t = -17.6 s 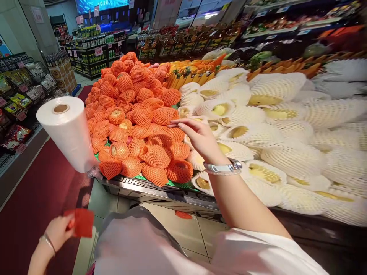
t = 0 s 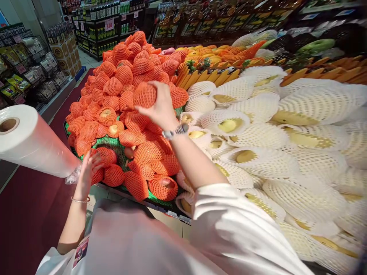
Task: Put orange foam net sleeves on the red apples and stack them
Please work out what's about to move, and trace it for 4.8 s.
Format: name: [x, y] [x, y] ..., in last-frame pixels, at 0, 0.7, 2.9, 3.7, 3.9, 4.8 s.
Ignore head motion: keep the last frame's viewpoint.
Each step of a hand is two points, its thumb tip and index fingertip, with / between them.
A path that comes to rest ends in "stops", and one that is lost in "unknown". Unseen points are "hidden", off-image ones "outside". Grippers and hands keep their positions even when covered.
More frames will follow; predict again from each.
orange foam net sleeve with apple: [145, 95] [140, 102] hidden hidden hidden hidden
orange foam net sleeve: hidden hidden hidden hidden [64, 212] [88, 183]
apple in orange foam net: [106, 157] [105, 154] [91, 156] stops
left hand: [92, 159]/[94, 149] [108, 161]/[99, 143] unknown
right hand: [133, 110]/[143, 87] [138, 105]/[145, 89] [84, 226]/[78, 220] [92, 215]/[87, 210] [92, 214]/[89, 208] [99, 190]/[95, 184]

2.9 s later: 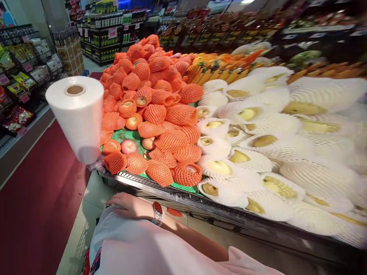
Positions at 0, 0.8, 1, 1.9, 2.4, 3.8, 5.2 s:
orange foam net sleeve: hidden hidden [93, 198] [122, 166] [122, 171] [133, 168] [147, 185]
right hand: [113, 213]/[104, 208] [120, 203]/[113, 198] [124, 199]/[117, 195] [136, 172]/[130, 167] [130, 182]/[125, 180] [151, 181]/[153, 183] [163, 197]/[150, 190]

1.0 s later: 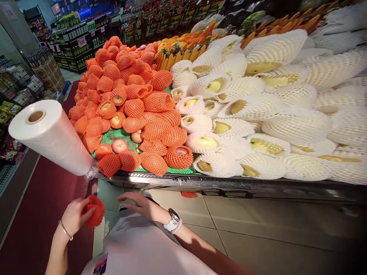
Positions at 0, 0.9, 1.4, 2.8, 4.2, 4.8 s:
orange foam net sleeve: [94, 211] [112, 171] [113, 176] [124, 170] [140, 184] [135, 191]
left hand: [97, 205]/[96, 206] [100, 169]/[101, 164] unknown
right hand: [124, 204]/[117, 200] [125, 174]/[119, 170] [123, 185]/[118, 184] [142, 179]/[144, 179] [157, 191]/[143, 187] unknown

